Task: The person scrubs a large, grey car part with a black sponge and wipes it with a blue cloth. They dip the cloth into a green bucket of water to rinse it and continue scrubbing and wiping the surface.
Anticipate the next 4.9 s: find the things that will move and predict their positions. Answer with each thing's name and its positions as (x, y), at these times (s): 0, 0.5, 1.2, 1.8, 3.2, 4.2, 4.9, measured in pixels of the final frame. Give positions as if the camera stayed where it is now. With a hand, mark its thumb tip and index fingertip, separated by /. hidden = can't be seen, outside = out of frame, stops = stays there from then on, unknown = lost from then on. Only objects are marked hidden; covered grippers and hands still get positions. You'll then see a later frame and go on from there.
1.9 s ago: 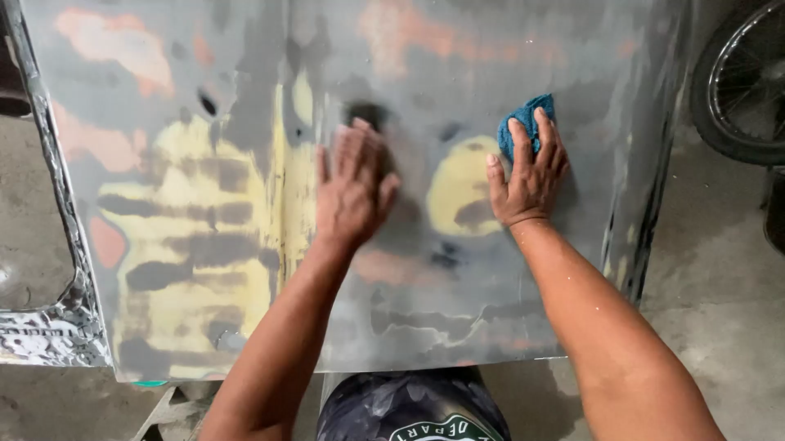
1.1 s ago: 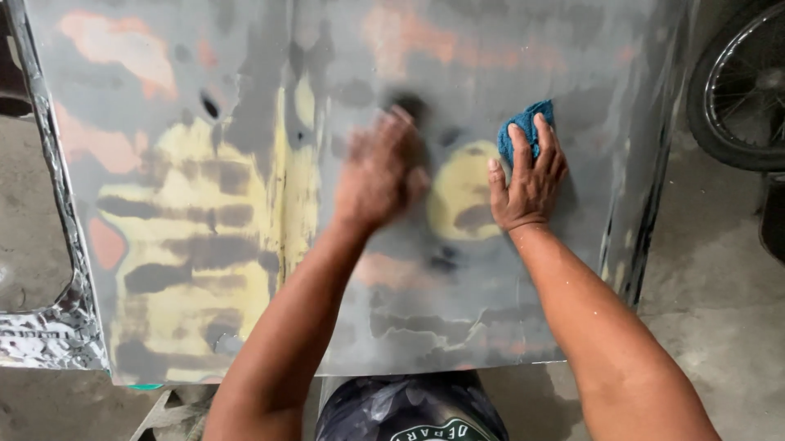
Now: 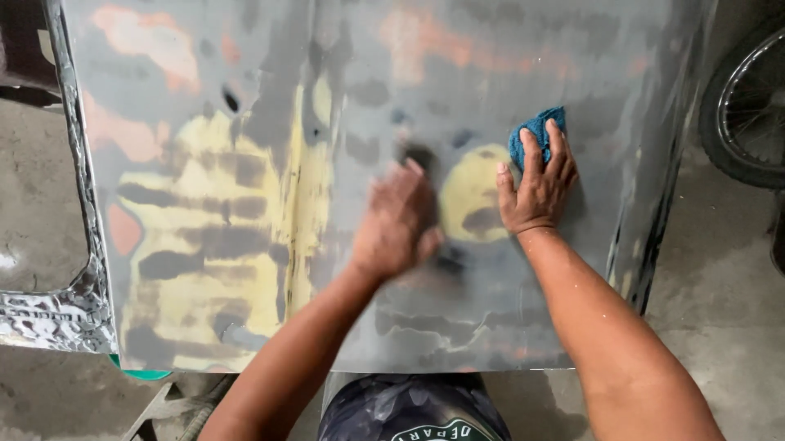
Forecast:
black sanding sponge: (415, 168) (440, 243) (339, 174) (440, 246) (366, 68) (494, 150) (345, 218)
blue cloth: (537, 138) (538, 138) (542, 138) (542, 137) (537, 143) (533, 143) (481, 60)
left hand: (440, 234)/(418, 174) (434, 287)/(430, 229) (378, 214)/(348, 173) (433, 306)/(443, 255) (411, 136)/(377, 84) (469, 209)/(470, 152) (384, 265)/(357, 226)
right hand: (501, 166)/(527, 130) (501, 167)/(528, 131) (501, 168)/(528, 131) (500, 167)/(529, 131) (502, 167)/(530, 132) (510, 162)/(531, 129) (438, 99)/(456, 51)

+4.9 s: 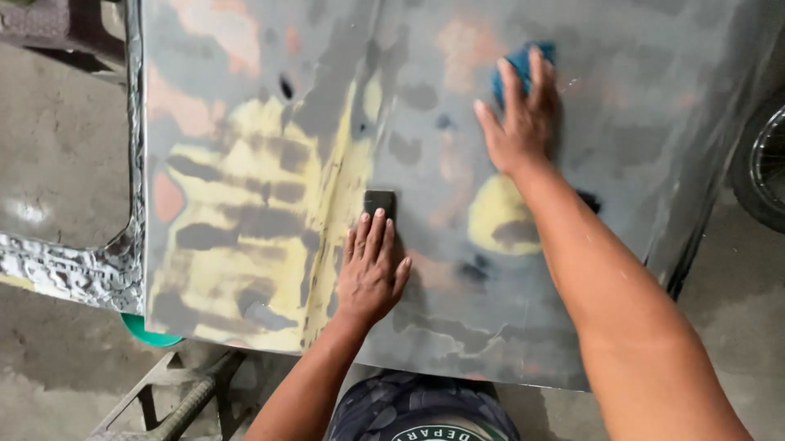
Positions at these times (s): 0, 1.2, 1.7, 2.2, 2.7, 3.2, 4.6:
black sanding sponge: (379, 212) (361, 313) (364, 320) (415, 322) (438, 340) (456, 424) (456, 424)
blue cloth: (524, 75) (475, 284) (486, 248) (486, 248) (473, 255) (529, 286) (509, 321)
left hand: (407, 262)/(386, 222) (372, 318)/(375, 292) (373, 319)/(375, 295) (416, 326)/(417, 302) (454, 335)/(443, 308) (544, 330)/(536, 318) (507, 363)/(524, 358)
right hand: (480, 108)/(505, 64) (479, 330)/(470, 306) (522, 387)/(494, 371) (551, 321)/(552, 290) (535, 306)/(535, 300) (571, 319)/(565, 308) (553, 366)/(526, 320)

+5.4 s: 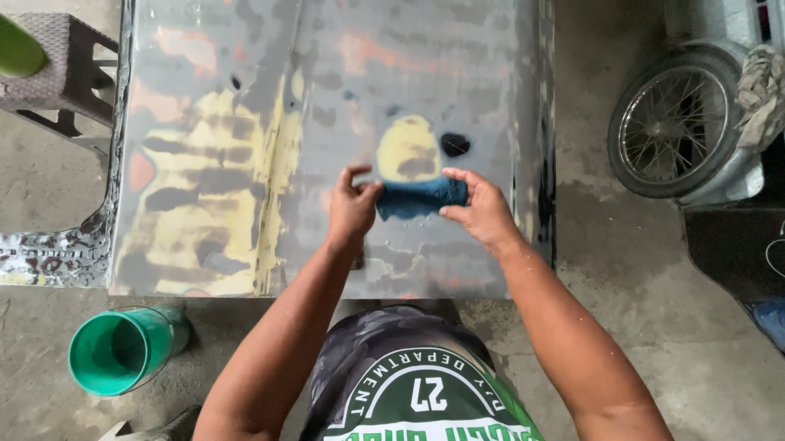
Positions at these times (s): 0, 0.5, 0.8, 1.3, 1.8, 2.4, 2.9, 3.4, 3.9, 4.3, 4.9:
black sanding sponge: (357, 255) (349, 233) (349, 229) (315, 210) (316, 208) (379, 175) (362, 144) (361, 144) (327, 180) (316, 199) (354, 238)
blue cloth: (420, 197) (421, 211) (418, 211) (463, 177) (403, 233) (481, 178) (482, 175) (481, 176) (479, 175) (476, 196) (455, 224)
left hand: (380, 187)/(374, 179) (362, 251)/(351, 229) (365, 266)/(356, 234) (341, 245)/(324, 217) (345, 236)/(323, 209) (394, 213)/(383, 183) (401, 190)/(382, 161) (404, 182)/(376, 157) (362, 198)/(325, 186) (370, 232)/(344, 205) (385, 275)/(360, 241)
right hand: (441, 212)/(442, 172) (451, 259)/(454, 234) (400, 225)/(413, 189) (445, 184)/(464, 155) (396, 257)/(386, 224) (460, 187)/(471, 155) (463, 186)/(471, 155) (462, 186)/(471, 155) (461, 187)/(471, 157) (453, 205)/(470, 178) (431, 233)/(450, 204)

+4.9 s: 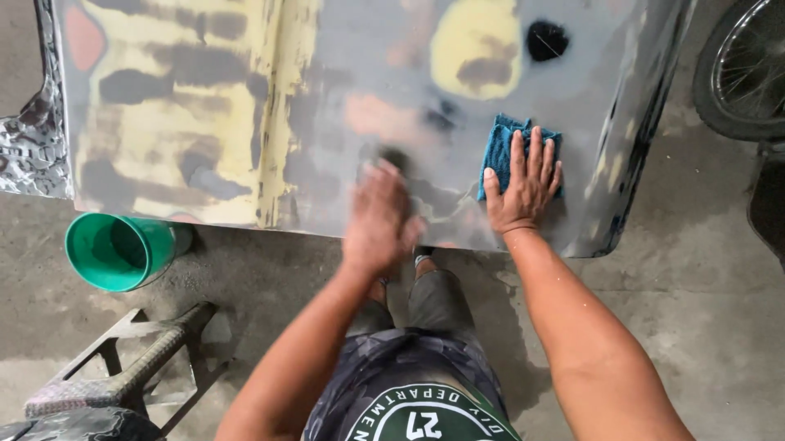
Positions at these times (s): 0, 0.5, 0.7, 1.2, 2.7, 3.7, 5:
black sanding sponge: (389, 170) (412, 215) (369, 183) (305, 175) (351, 143) (276, 205) (95, 379)
blue cloth: (519, 159) (516, 159) (516, 158) (518, 159) (513, 158) (301, 66) (72, 360)
left hand: (421, 220)/(394, 172) (429, 267)/(415, 215) (390, 228)/(372, 182) (359, 217)/(327, 180) (396, 187)/(357, 141) (274, 232)/(253, 201) (107, 383)/(86, 379)
right hand: (487, 170)/(519, 132) (486, 169)/(518, 131) (486, 169)/(517, 131) (487, 170)/(518, 133) (483, 168)/(515, 128) (278, 109)/(268, 38) (38, 360)/(37, 355)

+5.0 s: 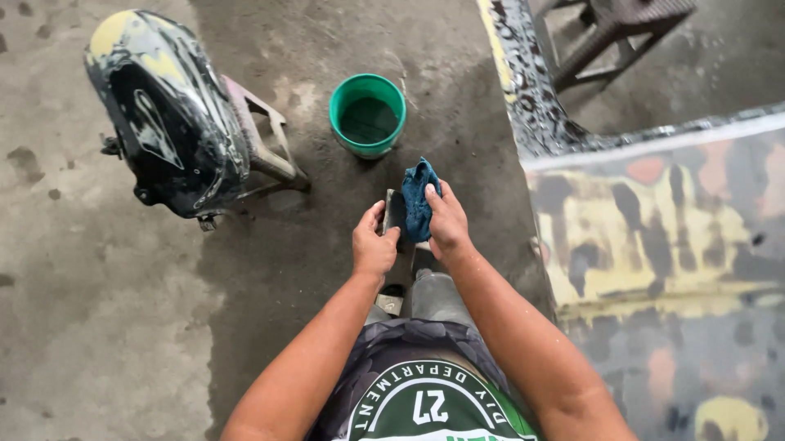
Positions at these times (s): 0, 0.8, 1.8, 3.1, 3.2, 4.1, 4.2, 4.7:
black sanding sponge: (392, 213) (362, 130) (363, 126) (357, 140) (358, 130) hidden hidden hidden
blue cloth: (418, 200) (370, 87) hidden (371, 127) (371, 121) (372, 139) (368, 131) (367, 114)
left hand: (397, 227)/(385, 202) (363, 135)/(348, 122) (363, 126)/(360, 122) (361, 142)/(357, 140) (364, 137)/(362, 133) (361, 148)/(356, 149) (361, 143)/(354, 144) (362, 144)/(360, 143)
right hand: (429, 186)/(421, 176) (419, 92)/(424, 89) (372, 119)/(374, 114) (375, 119)/(373, 116) (374, 108)/(374, 108) (379, 137)/(378, 141) (375, 125)/(376, 131) (385, 148)/(390, 142)

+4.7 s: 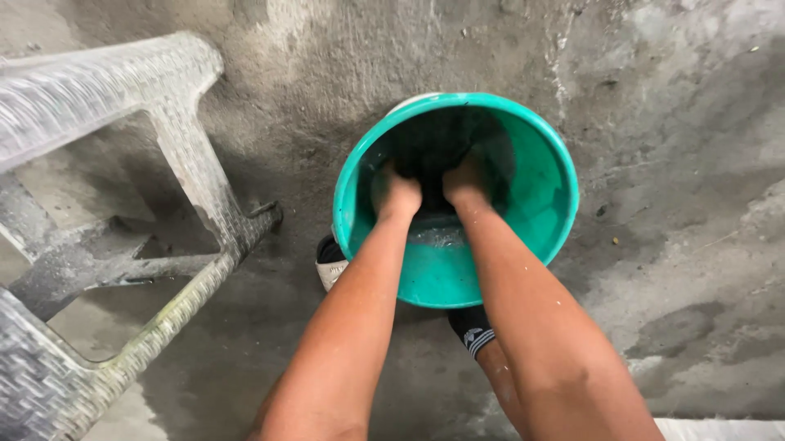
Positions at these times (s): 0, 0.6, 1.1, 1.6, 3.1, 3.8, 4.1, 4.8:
blue cloth: (449, 228) (503, 388) hidden hidden hidden hidden outside outside
left hand: (407, 172)/(401, 160) (455, 330)/(464, 298) unknown
right hand: (453, 174)/(466, 157) (565, 400)/(575, 350) unknown

